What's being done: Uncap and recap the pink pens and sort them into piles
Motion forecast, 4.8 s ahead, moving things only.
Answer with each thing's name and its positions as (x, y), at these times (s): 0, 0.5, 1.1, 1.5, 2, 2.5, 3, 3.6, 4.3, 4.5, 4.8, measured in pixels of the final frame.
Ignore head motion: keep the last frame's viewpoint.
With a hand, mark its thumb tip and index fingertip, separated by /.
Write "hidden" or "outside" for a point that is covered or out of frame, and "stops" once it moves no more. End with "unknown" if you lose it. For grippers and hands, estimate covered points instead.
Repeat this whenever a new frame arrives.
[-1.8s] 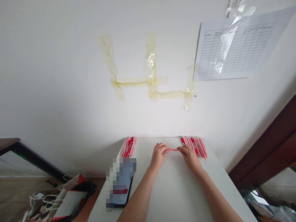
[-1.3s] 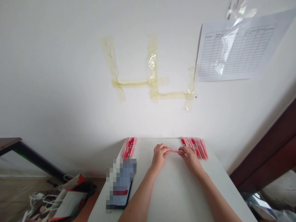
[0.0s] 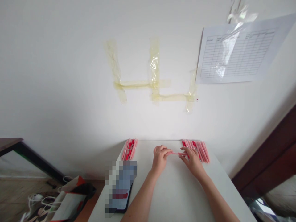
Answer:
pink pen: (176, 154) (176, 154) (176, 152) (176, 154) (176, 154) (176, 153) (179, 152) (194, 156) stops
right hand: (180, 155)/(180, 151) (181, 155)/(181, 151) (181, 155)/(181, 152) (181, 154)/(182, 157) (184, 153)/(182, 154) (182, 154)/(184, 155) (185, 151)/(187, 149) (204, 146)/(203, 149) stops

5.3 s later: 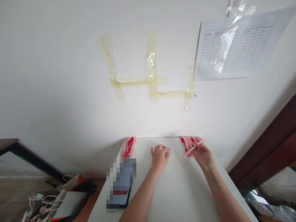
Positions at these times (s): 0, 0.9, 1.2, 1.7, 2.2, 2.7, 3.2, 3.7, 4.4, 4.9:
pink pen: (192, 149) hidden hidden hidden (204, 147) stops
pink pen: hidden hidden hidden hidden hidden hidden hidden hidden (150, 141) (172, 152)
left hand: (168, 154)/(169, 150) (169, 154)/(169, 150) (169, 154)/(169, 150) (169, 154)/(169, 150) (166, 153)/(166, 148) (159, 155)/(159, 150) (132, 142)/(132, 141) (137, 143)/(139, 142) (150, 143)/(151, 143) (169, 154)/(171, 151)
right hand: (199, 144)/(198, 141) (195, 137)/(194, 131) (195, 139)/(194, 135) (191, 140)/(189, 134) (179, 154)/(172, 148) (180, 156)/(172, 150) (180, 156)/(173, 151) (180, 156)/(172, 151) (179, 154)/(173, 150) (175, 154)/(172, 150)

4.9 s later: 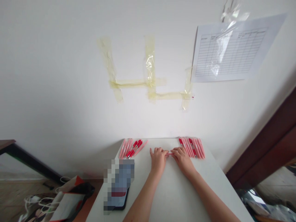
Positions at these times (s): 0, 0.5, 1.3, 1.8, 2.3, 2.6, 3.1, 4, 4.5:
left hand: (167, 155)/(169, 152) (162, 153)/(164, 150) (160, 152)/(163, 152) (160, 151)/(163, 150) stops
right hand: (173, 155)/(170, 151) (178, 151)/(176, 149) (182, 151)/(177, 148) (179, 150)/(177, 145) (177, 151)/(178, 151) stops

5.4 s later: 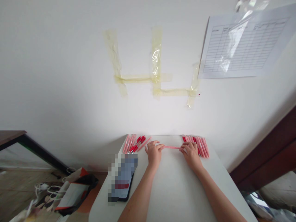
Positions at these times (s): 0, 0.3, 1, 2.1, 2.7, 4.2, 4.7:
pink pen: (172, 147) (172, 147) (171, 147) (184, 143) (182, 145) (179, 149) (177, 150)
white pen refill: hidden hidden hidden (169, 139) (166, 141) (161, 141) (160, 140)
left hand: (162, 148)/(164, 146) (162, 148)/(164, 146) (162, 147)/(164, 146) (158, 145)/(159, 144) (159, 149)/(160, 149) (161, 150)/(163, 148) (170, 153)/(170, 152)
right hand: (181, 149)/(181, 148) (180, 149)/(180, 145) (181, 149)/(180, 148) (187, 146)/(186, 144) (185, 147)/(184, 145) (182, 150)/(181, 149) (182, 149)/(180, 147)

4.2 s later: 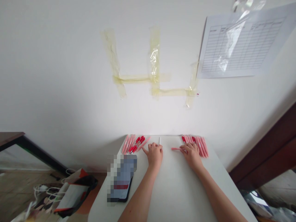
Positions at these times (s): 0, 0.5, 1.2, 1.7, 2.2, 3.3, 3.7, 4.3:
left hand: (161, 150)/(163, 148) (169, 153)/(169, 151) (169, 153)/(169, 152) (169, 153)/(168, 152) (168, 154)/(169, 152) (171, 155)/(169, 154) (165, 155)/(164, 151) (166, 155)/(165, 155)
right hand: (182, 149)/(180, 148) (181, 149)/(179, 147) (183, 148)/(180, 146) (183, 150)/(179, 150) (181, 151)/(178, 146) (177, 153)/(172, 151) (174, 154)/(170, 152) (175, 152)/(173, 152)

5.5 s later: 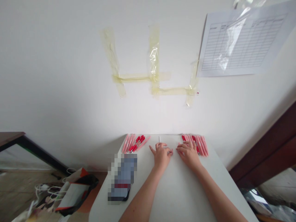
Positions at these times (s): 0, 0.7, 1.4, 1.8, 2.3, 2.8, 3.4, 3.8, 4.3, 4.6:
white pen refill: (160, 139) (160, 139) (165, 140) (174, 147) (174, 146) (175, 145) (175, 145) (175, 145) (177, 145) (178, 146)
left hand: (172, 154)/(172, 154) (166, 150)/(166, 149) (161, 146)/(161, 148) (164, 148)/(165, 148) (161, 147)/(162, 147) (156, 146)/(159, 145) (161, 148)/(161, 145) (163, 149)/(161, 151) (158, 147)/(158, 150) (158, 147)/(158, 149)
right hand: (179, 150)/(176, 150) (181, 148)/(178, 145) (182, 147)/(180, 145) (180, 148)/(178, 143) (181, 148)/(180, 146) (183, 147)/(182, 146) stops

